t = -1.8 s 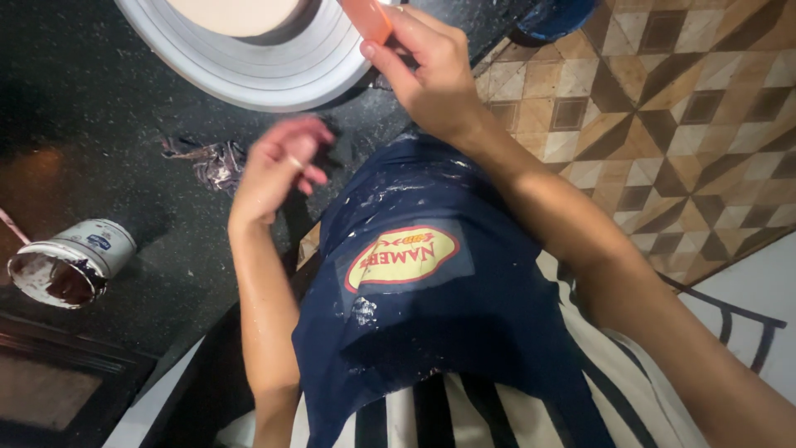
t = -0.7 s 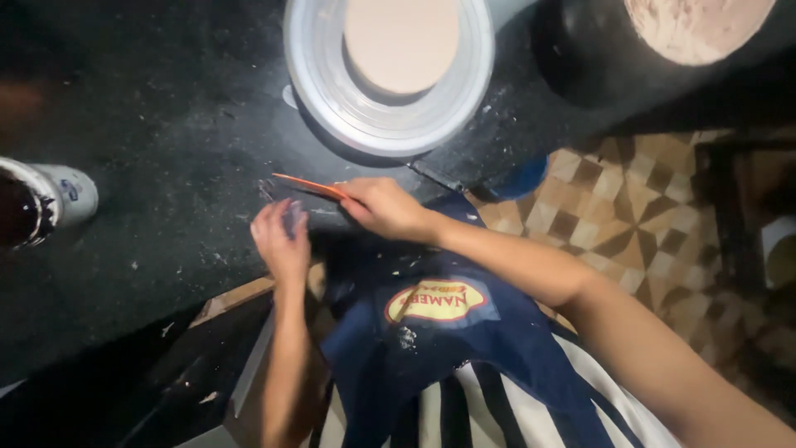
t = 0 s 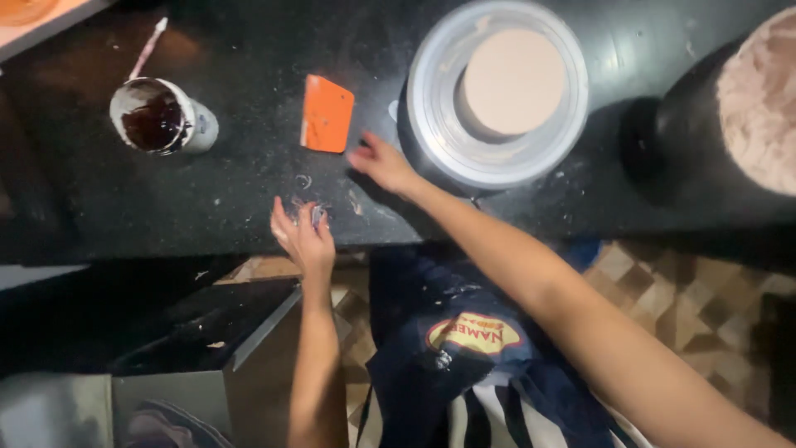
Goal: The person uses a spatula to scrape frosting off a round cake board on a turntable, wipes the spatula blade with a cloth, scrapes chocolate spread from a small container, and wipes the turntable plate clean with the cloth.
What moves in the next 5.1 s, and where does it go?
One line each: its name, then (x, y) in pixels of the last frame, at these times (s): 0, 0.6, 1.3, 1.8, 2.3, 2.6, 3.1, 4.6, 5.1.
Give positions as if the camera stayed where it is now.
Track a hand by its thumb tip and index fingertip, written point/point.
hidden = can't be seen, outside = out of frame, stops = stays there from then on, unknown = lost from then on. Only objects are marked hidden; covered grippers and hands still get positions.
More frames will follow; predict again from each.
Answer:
crumpled dark purple cloth: (307, 212) (297, 204) (251, 180) (234, 217) stops
long metal icing spatula: (449, 187) (385, 171) (348, 246) (272, 204) (168, 189) (181, 187) (183, 198) (126, 215) (124, 218)
white tub of chocolate: (162, 117) (162, 117) (162, 117) (155, 182) (131, 196) (136, 197) (142, 200) (126, 198) (142, 203)
left hand: (321, 215)/(303, 201) (265, 230)/(269, 226) (254, 203)/(257, 186) (149, 205)/(135, 199) (149, 230)/(126, 225) (143, 230)/(123, 224) (150, 231)/(132, 227) (148, 236)/(124, 230) (160, 236)/(136, 233)
right hand: (356, 164)/(360, 140) (423, 225)/(422, 217) (383, 300)/(391, 312) (305, 256)/(306, 239) (168, 200)/(144, 174) (170, 203)/(162, 192) (169, 206)/(173, 202) (191, 224)/(172, 197) (192, 216)/(168, 199)

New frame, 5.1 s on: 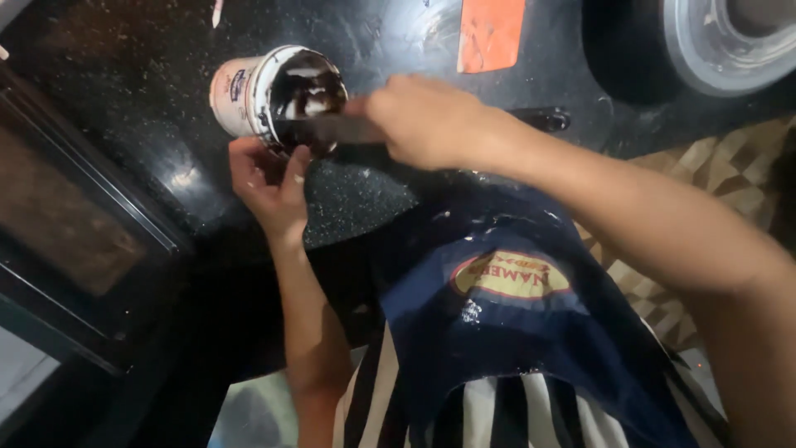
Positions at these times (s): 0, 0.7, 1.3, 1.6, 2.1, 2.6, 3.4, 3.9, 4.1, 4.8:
long metal icing spatula: (348, 128) (333, 92) (346, 74) (331, 57) (310, 107) (338, 133) (416, 53) (388, 64) (390, 50) (428, 24)
white tub of chocolate: (280, 100) (271, 92) (208, 87) (232, 95) (249, 95) (213, 91) outside hidden hidden hidden
black microwave door: (68, 212) (68, 212) (68, 212) (68, 212) (68, 212) (68, 212) (68, 212) (68, 212) outside outside
left hand: (304, 150)/(266, 147) (303, 146)/(265, 141) (235, 151)/(209, 153) (242, 145)/(229, 151) (260, 148)/(245, 153) (217, 144)/(215, 141) (16, 58)/(7, 46) unknown
right hand: (401, 120)/(349, 91) (400, 112)/(353, 78) (416, 86)/(390, 55) (443, 70)/(400, 35) (398, 130)/(347, 108) (425, 173)/(396, 140) (450, 93)/(453, 106) (415, 103)/(421, 107) (415, 102)/(419, 97) (431, 86)/(441, 84)

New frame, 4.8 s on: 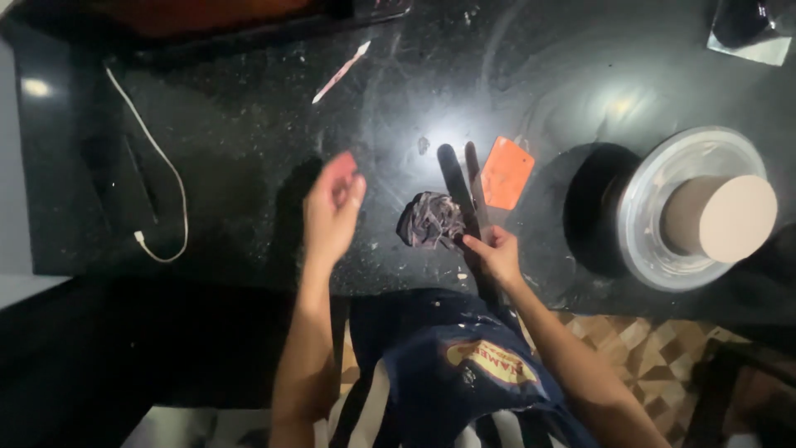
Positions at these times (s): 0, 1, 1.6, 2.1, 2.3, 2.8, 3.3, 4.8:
long metal icing spatula: (478, 197) (468, 200) (468, 202) (461, 203) (459, 203) (467, 232) (480, 284) (460, 276)
thin pink and white modelling tool: (341, 72) (387, 18) (390, 22) (389, 29) (394, 31) (394, 103) (404, 17) outside
left hand: (356, 178)/(342, 154) (387, 28)/(385, 23) (391, 30)/(390, 24) (389, 31)/(388, 26) (394, 29)/(393, 25) (399, 25)/(395, 22) (408, 30)/(407, 6) (392, 2)/(393, 0)
right hand: (466, 236)/(473, 237) (461, 242)/(467, 241) (461, 244)/(466, 242) (456, 243)/(462, 245) (455, 246)/(460, 246) (456, 278)/(466, 278) (459, 318)/(468, 322) (445, 314)/(453, 309)

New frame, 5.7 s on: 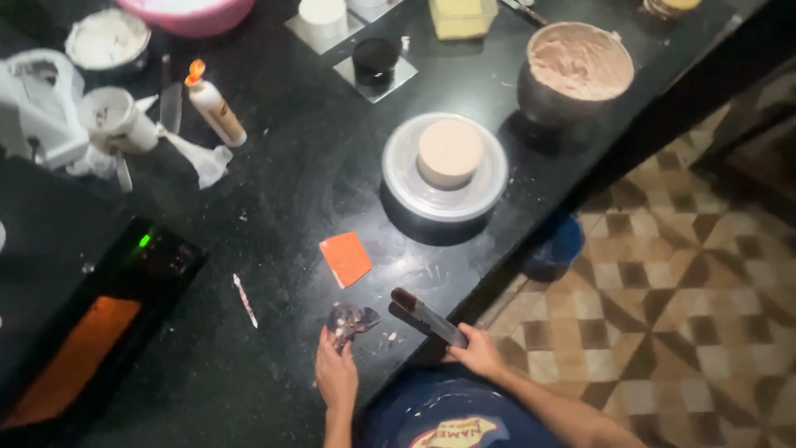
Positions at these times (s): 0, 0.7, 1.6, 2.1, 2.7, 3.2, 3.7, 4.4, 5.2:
crumpled dark purple cloth: (350, 321) (349, 319) (360, 339) (354, 340) (343, 343) (343, 350) (364, 355) hidden hidden
long metal icing spatula: (433, 320) (560, 400) (524, 419) (524, 413) (521, 414) (518, 425) (521, 430) (542, 380) (526, 345)
left hand: (348, 343)/(329, 324) (360, 317)/(331, 309) (370, 346)/(357, 324) (367, 347)/(353, 327) (358, 348)/(345, 330) (354, 359)/(341, 341) (363, 360)/(349, 340) unknown
right hand: (450, 346)/(457, 336) (543, 424)/(554, 425) outside/(518, 439) (510, 443)/(513, 440) (508, 443)/(515, 426) outside outside (536, 391)/(535, 395) (517, 361)/(517, 364)

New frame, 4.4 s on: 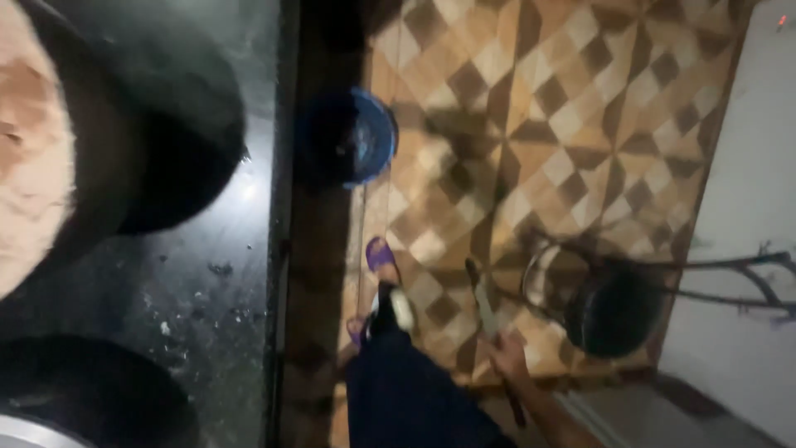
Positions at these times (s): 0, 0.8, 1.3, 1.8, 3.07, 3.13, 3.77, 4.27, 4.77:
crumpled dark purple cloth: hidden hidden hidden outside (316, 447) stops
long metal icing spatula: (486, 314) (458, 272) (348, 291) (455, 304) (408, 352) (405, 356) (330, 412) (318, 427) outside
right hand: (479, 337)/(482, 337) (449, 305)/(456, 299) (365, 321)/(373, 304) (453, 338)/(463, 320) unknown

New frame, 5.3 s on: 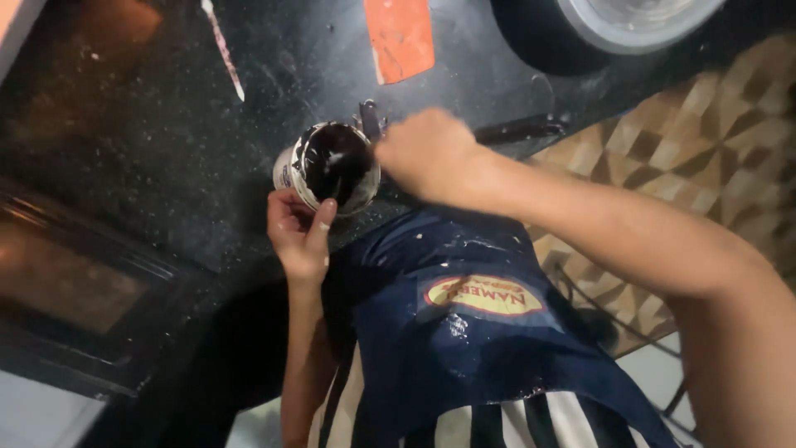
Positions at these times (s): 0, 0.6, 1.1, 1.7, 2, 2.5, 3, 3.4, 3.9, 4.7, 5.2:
long metal icing spatula: (483, 134) (488, 123) (501, 164) (506, 161) (515, 155) (427, 125) (612, 43) outside outside outside outside
white tub of chocolate: (328, 169) (343, 167) (352, 162) (356, 158) (360, 159) (368, 103) outside outside outside outside outside
left hand: (332, 204)/(307, 197) (335, 198)/(316, 190) (347, 196)/(326, 185) (352, 192)/(329, 182) (351, 187)/(329, 176) (359, 151)/(331, 130) (434, 104)/(402, 68) (634, 35)/outside (715, 3)/outside (785, 11)/outside outside
right hand: (402, 165)/(389, 156) (407, 164)/(407, 158) (420, 170)/(418, 168) (424, 167)/(420, 162) (438, 172)/(425, 168) (477, 155)/(444, 125) (641, 116)/(640, 44) outside outside outside outside

